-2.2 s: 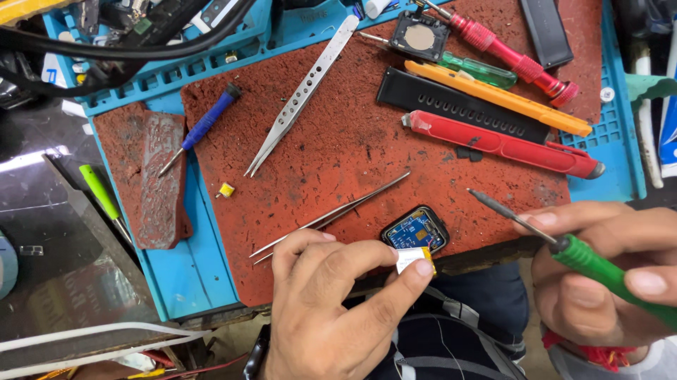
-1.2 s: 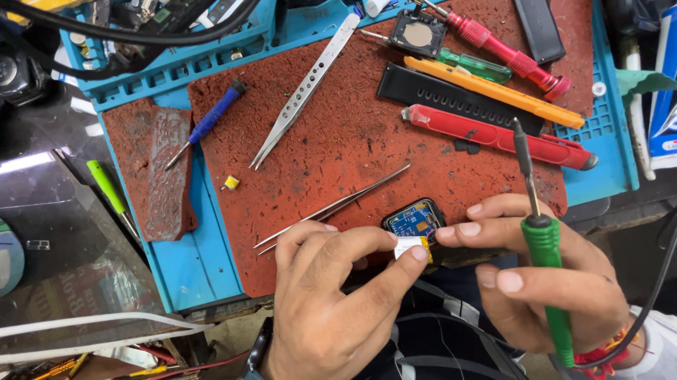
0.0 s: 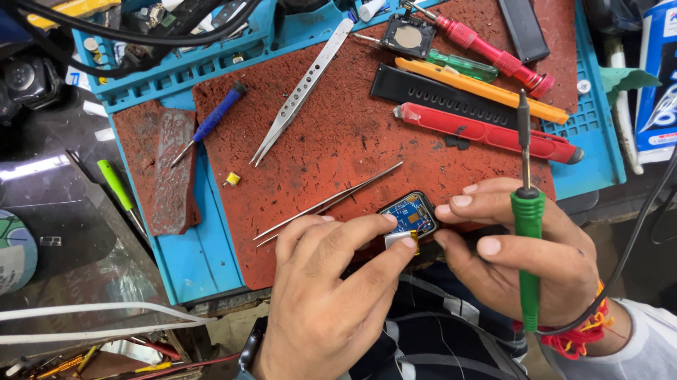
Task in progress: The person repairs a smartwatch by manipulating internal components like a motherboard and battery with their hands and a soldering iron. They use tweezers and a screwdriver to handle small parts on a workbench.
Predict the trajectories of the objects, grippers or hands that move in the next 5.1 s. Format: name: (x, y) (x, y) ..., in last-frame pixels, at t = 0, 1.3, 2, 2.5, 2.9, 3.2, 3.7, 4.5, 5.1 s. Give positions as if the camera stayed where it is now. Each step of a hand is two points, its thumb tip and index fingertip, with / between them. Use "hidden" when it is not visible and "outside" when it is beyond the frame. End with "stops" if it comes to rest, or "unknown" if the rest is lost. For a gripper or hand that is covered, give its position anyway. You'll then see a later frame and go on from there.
green-handled soldering iron: (528, 213) (539, 213) (545, 216) (544, 216) (542, 216) (538, 231) (521, 249) (522, 238) (519, 234)
plain steel tweezers: (331, 201) (254, 247) (334, 257) (338, 259) (341, 255) (340, 262) (344, 276) (353, 274) (347, 261)
small silver battery with yellow tape: (401, 242) (402, 258) stops
left hand: (395, 272)/(407, 242) (305, 235)/(274, 210) (389, 248)/(377, 217) (393, 251)/(385, 219) (395, 248)/(387, 217) (395, 244)/(389, 219) (399, 248)/(393, 228) (404, 248)/(399, 219) (397, 245)/(397, 220)
right hand: (437, 237)/(490, 235) (461, 241)/(504, 233) (468, 244)/(507, 235) (466, 244)/(505, 233) (466, 246)/(505, 236) (459, 253)/(499, 252) (454, 255)/(492, 265) (434, 247)/(486, 253) (435, 240)/(484, 247)

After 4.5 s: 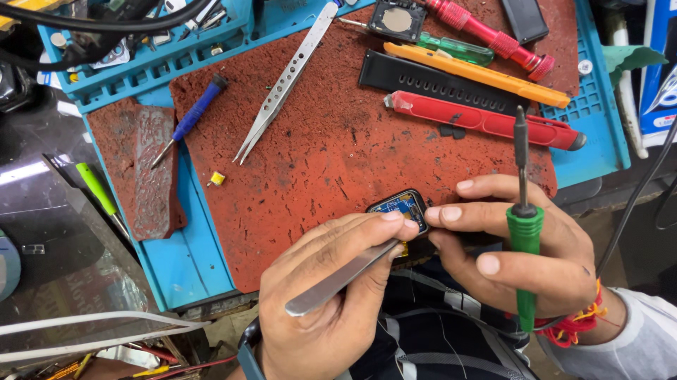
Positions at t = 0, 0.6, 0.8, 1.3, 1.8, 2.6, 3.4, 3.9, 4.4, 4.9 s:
green-handled soldering iron: (525, 228) (522, 223) (522, 224) (553, 249) (540, 278) (522, 273) (519, 274) (520, 275) (517, 281) (520, 281)
plain steel tweezers: (347, 271) (341, 258) (342, 259) (346, 263) (346, 264) (351, 265) (355, 262) (357, 265) stops
right hand: (433, 240)/(488, 245) (434, 232)/(485, 238) (434, 235)/(484, 238) (546, 270)/(568, 241) (557, 297)/(608, 279) (537, 288)/(593, 272) (532, 289)/(588, 274) (530, 292)/(587, 279) (518, 296)/(576, 291) (521, 297)/(580, 295)

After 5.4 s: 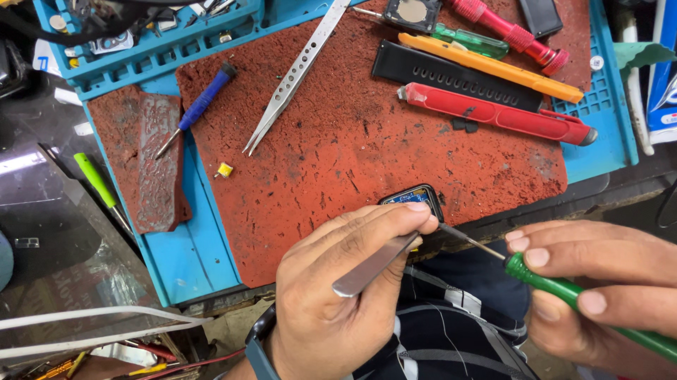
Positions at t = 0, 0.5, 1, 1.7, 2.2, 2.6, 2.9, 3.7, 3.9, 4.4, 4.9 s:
green-handled soldering iron: (529, 273) (586, 270) (606, 194) (455, 122) (459, 77) (465, 97) (455, 109) (481, 113) (499, 110) (490, 126) (486, 135)
plain steel tweezers: (377, 262) (371, 256) (355, 242) (299, 168) (345, 115) (371, 118) (369, 114) (354, 99) (328, 132) (324, 140) (324, 140)
black smartwatch body with blue circuit board: (413, 206) (413, 206) (413, 206) (401, 200) (395, 170) (394, 168) (394, 165) (405, 165) (413, 167) (414, 192) (401, 197)
small silver battery with yellow tape: (413, 247) (413, 247) (413, 247) (388, 218) hidden hidden hidden hidden hidden hidden hidden
left hand: (413, 236)/(418, 206) (412, 236)/(416, 202) (405, 234)/(403, 208) (324, 213)/(337, 188) (343, 174)/(348, 144) (353, 173)/(350, 130) (355, 174)/(352, 128) (323, 179)/(313, 130) (302, 195)/(293, 134) (398, 232)/(400, 156) (397, 235)/(382, 161)
right hand: (533, 288)/(591, 283) (592, 300)/(639, 284) (540, 255)/(576, 232) (434, 218)/(452, 176) (438, 162)/(452, 129) (429, 187)/(460, 147) (417, 187)/(458, 151) (421, 196)/(485, 158) (427, 195)/(507, 155) (433, 226)/(497, 182) (423, 257)/(493, 193)

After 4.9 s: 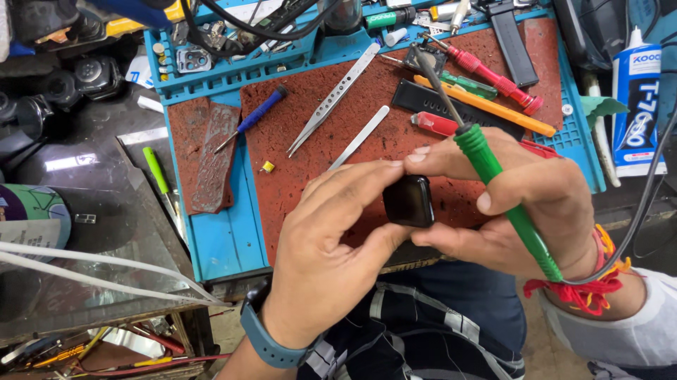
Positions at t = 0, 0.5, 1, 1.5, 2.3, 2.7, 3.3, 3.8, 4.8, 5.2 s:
green-handled soldering iron: (476, 150) (458, 151) (465, 159) (466, 135) (470, 140) (475, 148) (482, 158) (512, 165) (518, 179) (513, 161)
black smartwatch body with blue circuit board: (408, 201) (387, 202) (392, 204) (394, 193) (400, 190) (402, 194) (413, 200) (413, 202) (420, 211) (406, 210)
left hand: (404, 232)/(396, 166) (397, 246)/(385, 175) (409, 248)/(399, 193) (405, 230)/(389, 168) (398, 212)/(383, 165) (417, 233)/(388, 170) (431, 247)/(400, 172) (431, 256)/(403, 167) (436, 266)/(413, 171) (434, 256)/(398, 176)
right hand: (424, 249)/(481, 192) (402, 241)/(466, 195) (404, 232)/(471, 198) (421, 210)/(476, 171) (429, 211)/(473, 173) (425, 229)/(469, 188) (425, 260)/(467, 205) (420, 258)/(496, 206) (432, 269)/(503, 212) (447, 235)/(506, 198)

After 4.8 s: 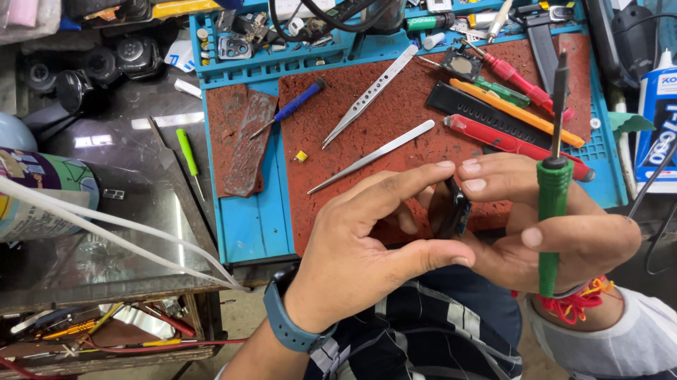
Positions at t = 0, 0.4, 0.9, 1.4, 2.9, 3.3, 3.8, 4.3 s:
green-handled soldering iron: (553, 184) (547, 167) (529, 160) (535, 180) (542, 155) (541, 159) (520, 186) (532, 188)
black smartwatch body with blue circuit board: (453, 209) (441, 207) (449, 205) (445, 213) (438, 199) (432, 203) (437, 215) (443, 223)
left hand: (465, 263)/(448, 170) (463, 253)/(435, 174) (454, 235)/(430, 181) (456, 230)/(437, 188) (465, 237)/(415, 163) (457, 255)/(419, 166) (451, 269)/(425, 178) (455, 272)/(431, 182)
right hand: (459, 266)/(537, 214) (473, 235)/(539, 201) (474, 206)/(541, 181) (461, 212)/(536, 200) (490, 200)/(561, 180) (487, 210)/(553, 184) (440, 247)/(514, 222) (449, 251)/(523, 226)

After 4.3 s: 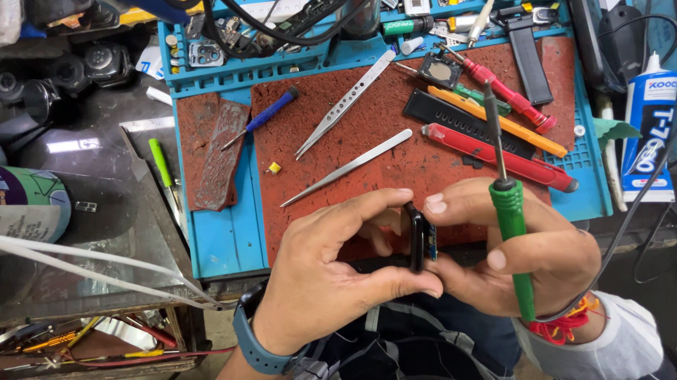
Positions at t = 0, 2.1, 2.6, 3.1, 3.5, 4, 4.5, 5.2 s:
black smartwatch body with blue circuit board: (419, 239) (413, 202) (408, 202) (401, 206) (394, 217) (413, 236) (417, 243) (411, 248)
left hand: (430, 290)/(407, 195) (438, 241)/(401, 172) (434, 247)/(395, 170) (424, 253)/(391, 175) (416, 263)/(381, 177) (422, 283)/(397, 190) (421, 290)/(403, 198) (420, 297)/(402, 204)

